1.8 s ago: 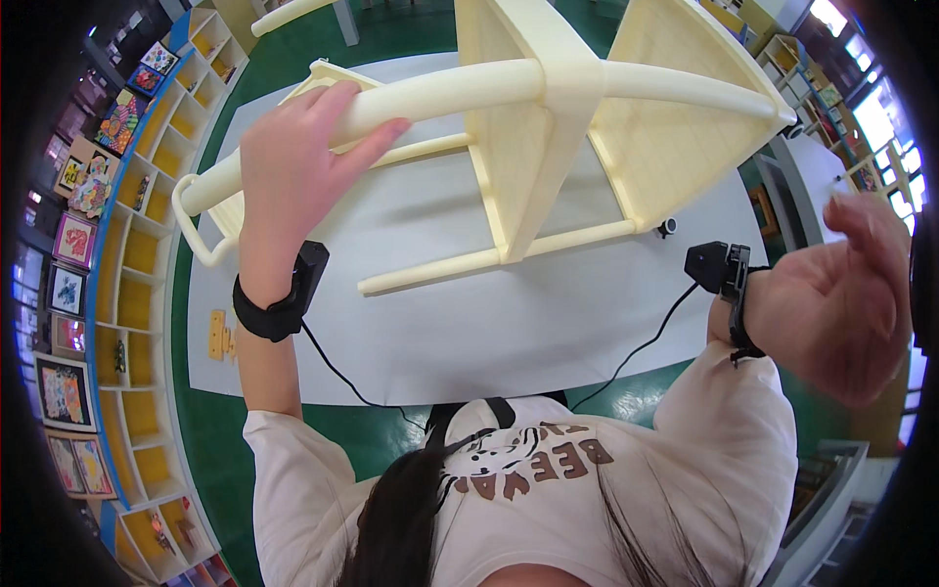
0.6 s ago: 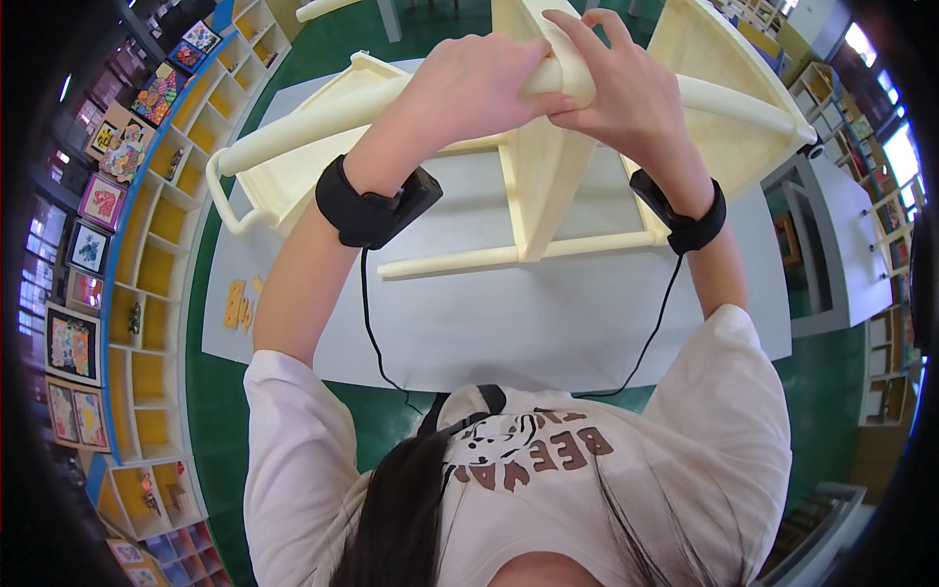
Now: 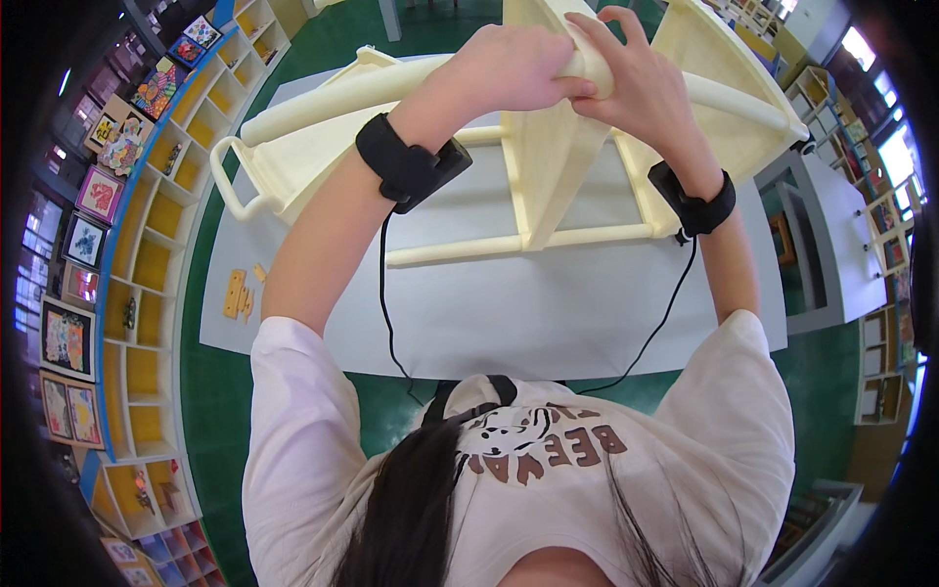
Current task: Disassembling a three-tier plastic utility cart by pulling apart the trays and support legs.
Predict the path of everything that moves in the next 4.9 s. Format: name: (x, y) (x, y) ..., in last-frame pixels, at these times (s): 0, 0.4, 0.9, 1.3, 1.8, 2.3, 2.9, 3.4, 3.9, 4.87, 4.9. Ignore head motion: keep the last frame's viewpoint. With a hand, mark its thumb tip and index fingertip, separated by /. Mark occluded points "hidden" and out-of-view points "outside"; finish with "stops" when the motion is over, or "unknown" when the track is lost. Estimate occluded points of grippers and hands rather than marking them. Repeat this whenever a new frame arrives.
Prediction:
left hand: (592, 91)/(540, 69) (596, 94)/(540, 65) (582, 95)/(527, 64) (567, 93)/(525, 65) (460, 68)/(460, 62) (451, 74)/(457, 67) (452, 107)/(444, 92) (411, 82)/(407, 69) (397, 70)/(402, 62) (395, 88)/(403, 78) (395, 90)/(402, 80)
right hand: (584, 90)/(582, 21) (588, 91)/(594, 23) (578, 91)/(569, 24) (571, 88)/(567, 23) (568, 87)/(558, 17) (565, 81)/(551, 16) (556, 84)/(551, 24) (573, 85)/(555, 19) unknown

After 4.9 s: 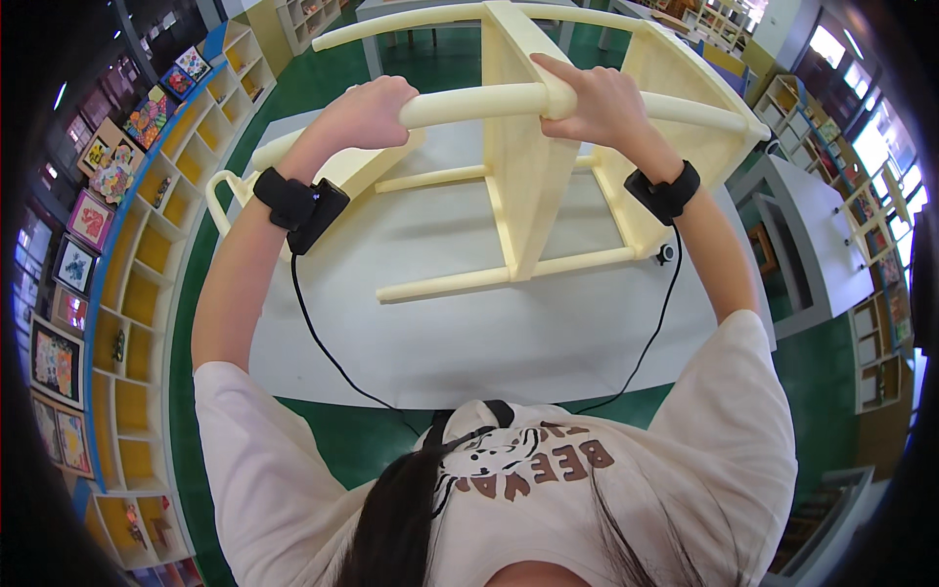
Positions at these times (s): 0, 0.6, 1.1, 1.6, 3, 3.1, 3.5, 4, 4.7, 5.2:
left hand: (391, 128)/(398, 118) (407, 132)/(407, 116) (391, 113)/(395, 100) (387, 115)/(391, 108) (379, 115)/(385, 104) (375, 121)/(385, 100) (379, 126)/(391, 115) (390, 138)/(400, 114) (369, 132)/(378, 119) (366, 151)/(370, 137)

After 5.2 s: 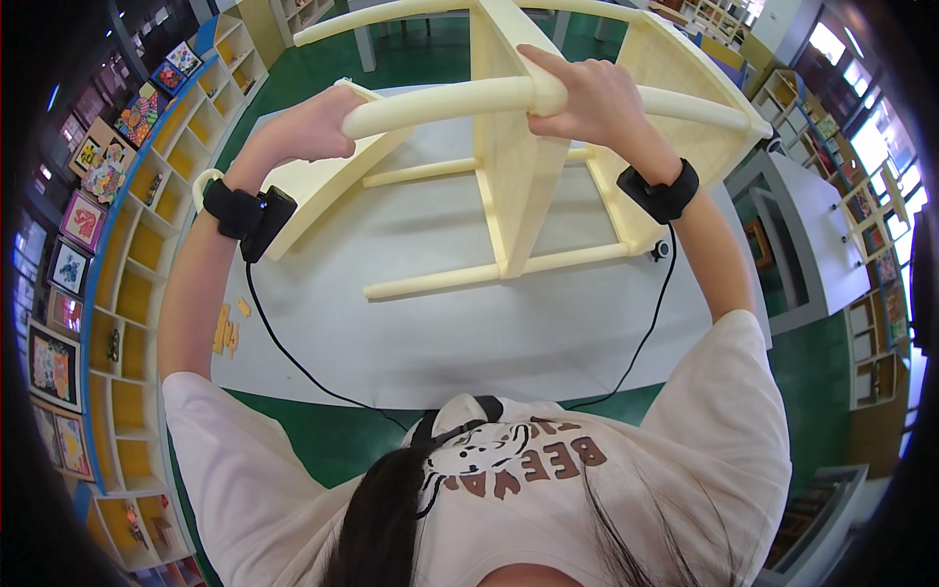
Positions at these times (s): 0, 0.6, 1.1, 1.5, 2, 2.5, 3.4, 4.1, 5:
cream plastic cart frame with two trays: (580, 154) (583, 154) (575, 153) (577, 150) (573, 150) (570, 152) (593, 155) (587, 154) (604, 172)
cream plastic support leg: (367, 117) (347, 148) (344, 251) (346, 265) (347, 262) (340, 252) (357, 225) stops
cream plastic support leg: (431, 282) (431, 282) (431, 282) (431, 282) (431, 282) (431, 282) (433, 279) (439, 277) (432, 316)
left hand: (345, 150)/(350, 134) (321, 206)/(319, 196) (345, 271)/(336, 252) (351, 281)/(342, 263) (348, 282)/(350, 265) (381, 272)/(379, 250) (430, 296)/(421, 280) (412, 300)/(405, 277) (405, 334)/(399, 321)
right hand: (542, 114)/(524, 51) (546, 113)/(527, 51) (541, 116)/(536, 48) (546, 108)/(533, 48) (551, 108)/(535, 49) (553, 110)/(546, 40) (555, 264)/(570, 234) (545, 289)/(549, 259) (570, 316)/(571, 310)

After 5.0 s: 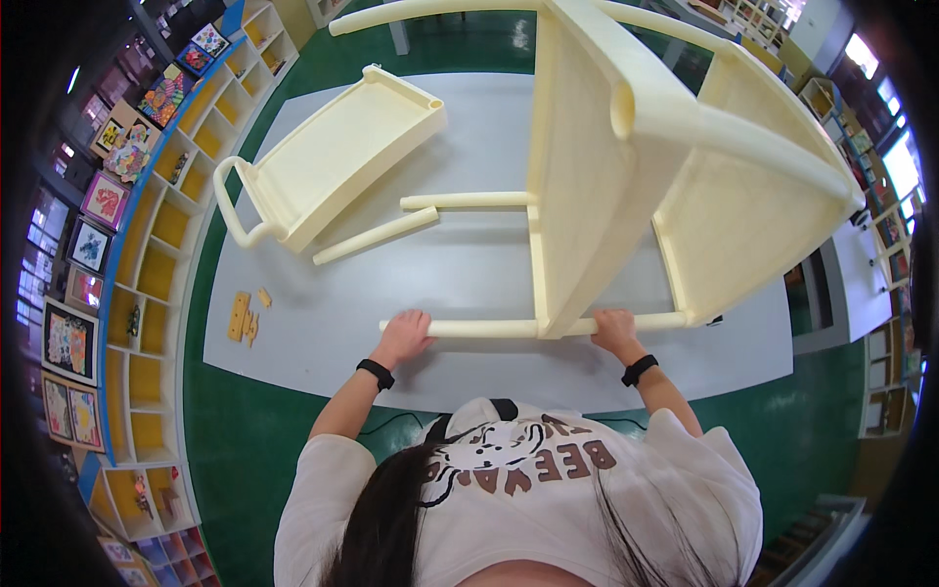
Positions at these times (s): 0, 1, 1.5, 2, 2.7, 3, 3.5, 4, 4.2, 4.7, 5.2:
cream plastic cart frame with two trays: (646, 183) (650, 185) (651, 177) (646, 172) (652, 182) (657, 193) (640, 204) (652, 218) (654, 217) (655, 220) (658, 224)
cream plastic support leg: (376, 235) (376, 235) (376, 235) (367, 247) (374, 250) (417, 222) stops
cream plastic support leg: (459, 329) (467, 301) (478, 289) (476, 284) (471, 309) (470, 306) (469, 270) (476, 261) stops
left hand: (430, 336)/(425, 323) (393, 303)/(357, 280) (362, 295)/(357, 280) (377, 263)/(369, 252) (369, 253)/(359, 229) (318, 237)/(362, 224) (396, 289)/(409, 252) (412, 245)/(409, 247) (410, 247)/(409, 245) (403, 251)/(404, 247) (393, 266)/(395, 257)
right hand: (599, 329)/(600, 323) (650, 311)/(657, 308) (674, 291)/(682, 291) (681, 285)/(689, 283) (679, 317)/(688, 313) (681, 319)/(691, 318) (688, 297)/(698, 296) (685, 286)/(694, 284) stops

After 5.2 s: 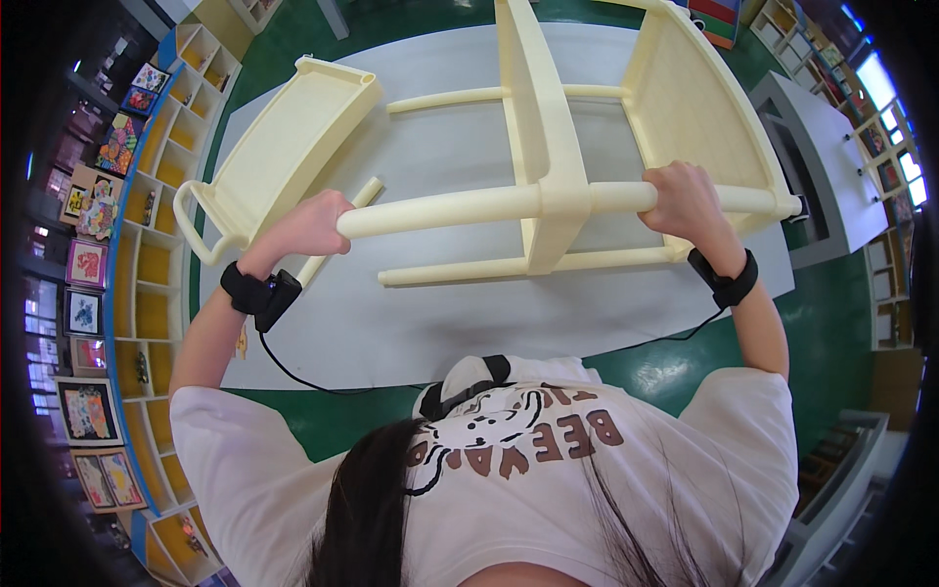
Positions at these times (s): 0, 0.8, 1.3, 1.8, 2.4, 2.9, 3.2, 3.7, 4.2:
cream plastic cart frame with two trays: (602, 139) (612, 135) (602, 128) (593, 127) (591, 116) (593, 115) (596, 112) (593, 109) (588, 109)
cream plastic support leg: (408, 214) (394, 215) (390, 218) (395, 219) (394, 214) (400, 223) (363, 214) (363, 237) (372, 239)
left hand: (338, 243)/(338, 234) (362, 212)/(349, 214) (354, 223)/(346, 220) (365, 253)/(346, 242) (347, 200)/(338, 218) (350, 243)/(345, 233) (337, 260)/(332, 246) (348, 273)/(336, 262) (346, 277)/(343, 253)
right hand: (653, 203)/(661, 200) (535, 230)/(539, 146) (552, 219)/(544, 146) (553, 216)/(546, 146) (555, 220)/(554, 157) (554, 218)/(553, 157) (556, 211)/(557, 159) stops

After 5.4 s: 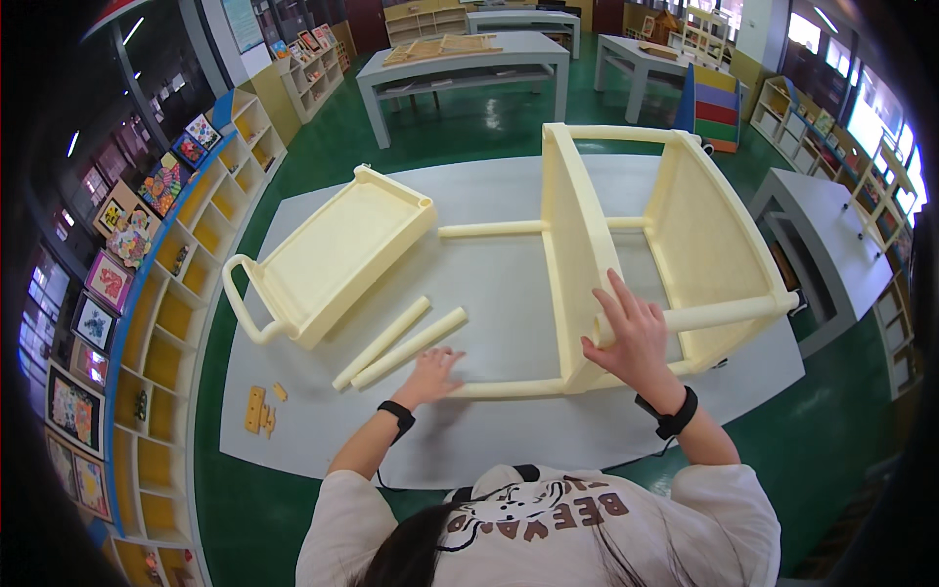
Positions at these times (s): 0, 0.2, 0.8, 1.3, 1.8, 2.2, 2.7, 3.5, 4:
cream plastic cart frame with two trays: (631, 249) (630, 253) (605, 278) (620, 274) (640, 274) (650, 270) (651, 258) (649, 229) (644, 203)
left hand: (450, 378)/(452, 348) (483, 415)/(490, 383) (493, 396)/(489, 382) (495, 400)/(489, 386) (484, 408)/(478, 395) (474, 408)/(471, 400) (468, 394)/(459, 390) (444, 325)/(430, 338) (435, 292)/(424, 291)
right hand: (594, 338)/(603, 295) (600, 353)/(614, 307) (617, 408)/(619, 380) (624, 386)/(635, 373) (638, 384)/(641, 379) (647, 384)/(656, 381) (674, 364)/(682, 360) (707, 308)/(718, 309) (713, 266)/(723, 265)

